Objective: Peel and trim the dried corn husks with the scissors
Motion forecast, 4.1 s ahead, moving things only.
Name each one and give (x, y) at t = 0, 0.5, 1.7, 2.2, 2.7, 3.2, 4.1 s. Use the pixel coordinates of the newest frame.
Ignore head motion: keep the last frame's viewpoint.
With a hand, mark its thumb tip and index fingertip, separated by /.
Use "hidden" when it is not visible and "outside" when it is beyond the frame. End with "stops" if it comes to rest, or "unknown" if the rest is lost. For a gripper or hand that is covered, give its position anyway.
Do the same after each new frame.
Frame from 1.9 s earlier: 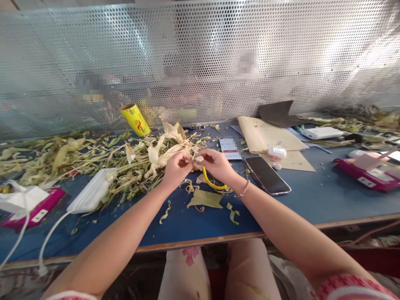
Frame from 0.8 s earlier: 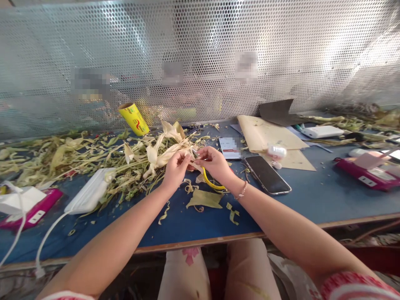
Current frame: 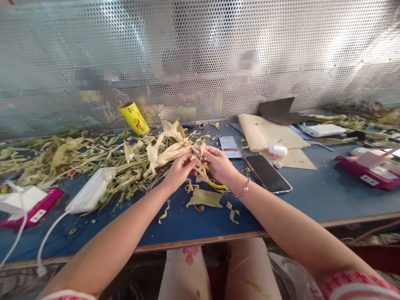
pale dried corn husk piece: (198, 164) (196, 164) (197, 161) (197, 161) (194, 158) (195, 156) (198, 160)
left hand: (199, 160)/(196, 164) (198, 159)/(192, 163) (194, 161)/(192, 158) (195, 160)/(191, 157) (190, 160)/(187, 157) (189, 162)/(189, 162) (198, 168)/(196, 158)
right hand: (200, 149)/(197, 154) (194, 158)/(198, 167) (198, 157)/(205, 162) (203, 150)/(206, 158) (200, 154)/(205, 163) (204, 150)/(208, 158) (206, 149)/(209, 155)

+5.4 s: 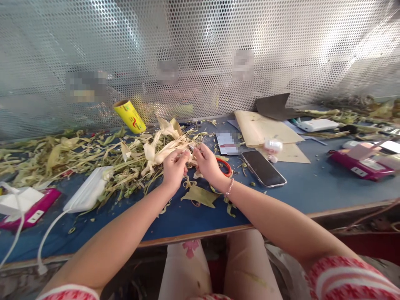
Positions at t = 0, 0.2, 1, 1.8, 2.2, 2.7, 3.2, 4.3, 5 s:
yellow and red handled scissors: (212, 164) (213, 165) (207, 168) (207, 169) (210, 166) (208, 167) (207, 170) (205, 168) (207, 164)
pale dried corn husk piece: (191, 155) (189, 152) (195, 151) (194, 153) (188, 150) (189, 150) (188, 149) (182, 150) (185, 152)
left hand: (189, 151)/(188, 156) (184, 147)/(182, 155) (193, 154)/(187, 152) (192, 152)/(191, 158) (186, 148)/(185, 159) (184, 147)/(182, 154) (182, 145)/(180, 154) (175, 145)/(173, 156) (188, 151)/(187, 158)
right hand: (194, 149)/(197, 156) (196, 149)/(197, 156) (202, 145)/(203, 152) (202, 145)/(203, 151) (195, 150)/(196, 156) (198, 147)/(199, 153) (200, 146)/(202, 153) (196, 150)/(194, 153) (189, 152)/(191, 156)

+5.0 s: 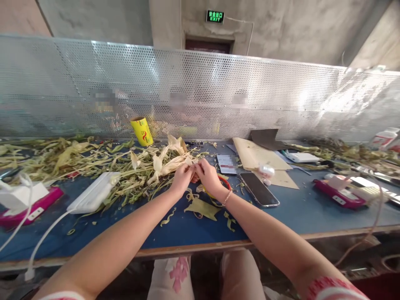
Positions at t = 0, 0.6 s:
left hand: (196, 165)/(194, 171) (188, 163)/(184, 167)
right hand: (196, 166)/(198, 170) (188, 167)/(187, 170)

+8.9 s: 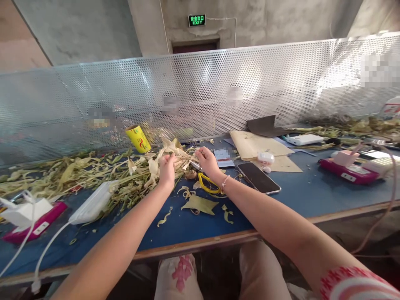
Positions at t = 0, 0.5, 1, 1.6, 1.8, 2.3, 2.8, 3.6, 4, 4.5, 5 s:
pale dried corn husk piece: (182, 156) (185, 159) (185, 159) (187, 160) (188, 161) (193, 166) (191, 167) (191, 165) (190, 163) (186, 160) (185, 160)
left hand: (175, 151)/(172, 156) (183, 155)/(183, 164) (185, 157)/(182, 163) (185, 157)/(185, 162) (187, 159)/(187, 163) (192, 165)/(190, 168) (192, 166)/(188, 169) (196, 169)/(190, 173) (192, 164)/(187, 168) (184, 157)/(179, 163) (185, 158)/(182, 164)
right hand: (196, 152)/(198, 156) (188, 160)/(188, 161) (188, 158)/(192, 162) (190, 156)/(196, 162) (191, 156)/(197, 161) (189, 159)/(195, 161) (189, 159)/(195, 162) (189, 160)/(192, 161) (191, 159)/(192, 161) (196, 166)/(187, 159) (188, 170)/(184, 164)

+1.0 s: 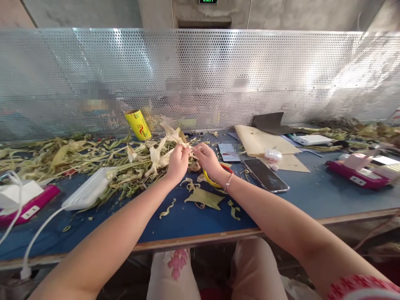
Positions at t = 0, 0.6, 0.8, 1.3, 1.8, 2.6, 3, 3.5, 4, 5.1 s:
pale dried corn husk piece: (190, 149) (192, 151) (193, 152) (197, 158) (196, 158) (195, 156) (194, 154) (190, 151) stops
left hand: (190, 147)/(186, 153) (190, 147)/(189, 153) (192, 149)/(191, 153) (197, 156)/(194, 160) (197, 157)/(192, 160) (201, 161)/(194, 165) (197, 155)/(191, 159) (189, 147)/(183, 153) (191, 148)/(186, 154) (191, 153)/(187, 154)
right hand: (193, 148)/(196, 153) (195, 147)/(201, 153) (196, 146)/(202, 153) (195, 149)/(200, 152) (194, 150)/(199, 153) (194, 150)/(197, 152) (196, 150)/(196, 152) (200, 158)/(191, 150) (192, 162)/(188, 155) (192, 155)/(197, 156)

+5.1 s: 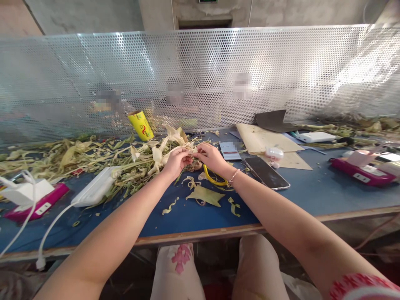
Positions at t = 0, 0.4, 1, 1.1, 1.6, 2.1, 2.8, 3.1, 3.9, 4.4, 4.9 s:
left hand: (191, 152)/(188, 153) (194, 152)/(192, 155) (195, 154)/(187, 147) (196, 153)/(186, 148) (187, 146)/(181, 148) (192, 154)/(194, 148) (197, 152)/(195, 156) (193, 149)/(189, 153) (195, 155)/(191, 157) (199, 156)/(197, 155) (194, 151)/(192, 155)
right hand: (193, 154)/(198, 155) (193, 153)/(197, 155) (195, 150)/(198, 150) (196, 150)/(197, 148) (195, 158)/(192, 147) (194, 153)/(197, 157) (196, 148)/(199, 151) (203, 149)/(197, 146) (194, 153)/(192, 156) (194, 151)/(197, 152) (198, 147)/(199, 146)

